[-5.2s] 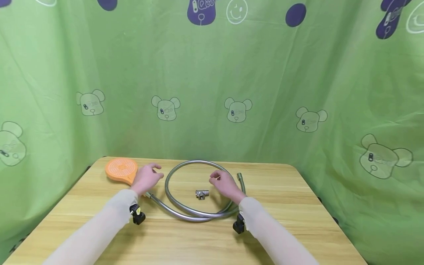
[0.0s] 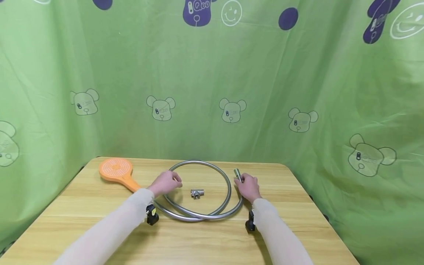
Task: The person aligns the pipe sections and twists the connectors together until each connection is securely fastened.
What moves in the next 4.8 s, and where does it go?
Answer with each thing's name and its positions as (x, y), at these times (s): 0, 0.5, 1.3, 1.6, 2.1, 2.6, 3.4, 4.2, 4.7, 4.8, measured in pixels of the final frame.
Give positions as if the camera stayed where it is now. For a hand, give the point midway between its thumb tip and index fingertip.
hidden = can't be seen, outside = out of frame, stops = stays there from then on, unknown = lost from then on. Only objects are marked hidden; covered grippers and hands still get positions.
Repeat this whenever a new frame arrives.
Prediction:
small chrome valve connector: (197, 194) (197, 194) (197, 194) (197, 194) (198, 193) (198, 193) (199, 192) (198, 185) stops
left hand: (193, 183) (199, 186) (204, 189) (206, 191) (208, 193) (207, 194) (210, 193) (208, 186) (206, 183) (205, 183)
right hand: (247, 180) (245, 179) (246, 178) (245, 177) (245, 178) (245, 178) (245, 175) (246, 175) (242, 172) (241, 171)

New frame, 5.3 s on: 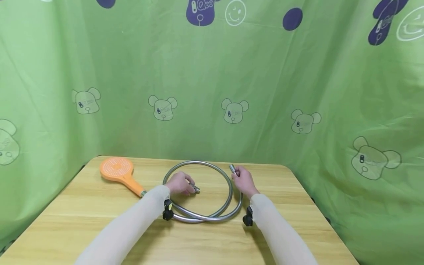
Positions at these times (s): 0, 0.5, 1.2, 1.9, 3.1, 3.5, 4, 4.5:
silver hose with orange shower head: (201, 219) (201, 219) (201, 220) (200, 221) (199, 221) (198, 224) stops
small chrome valve connector: (195, 189) (196, 191) (196, 184) (193, 175) stops
left hand: (205, 188) (206, 190) (206, 186) (205, 177) stops
right hand: (243, 172) (242, 173) (241, 172) (233, 170) (218, 174) (215, 175) stops

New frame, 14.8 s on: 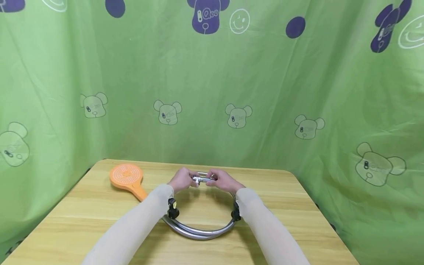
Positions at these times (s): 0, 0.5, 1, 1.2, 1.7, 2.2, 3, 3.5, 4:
small chrome valve connector: (197, 180) (198, 180) (198, 179) (198, 179) (198, 178) (204, 173) (216, 169) (223, 171) (228, 174)
left hand: (210, 181) (211, 180) (212, 180) (212, 181) (211, 178) (209, 171) (204, 175) stops
right hand: (217, 181) (218, 181) (218, 181) (218, 181) (217, 181) (223, 178) (233, 176) (240, 179) (243, 181)

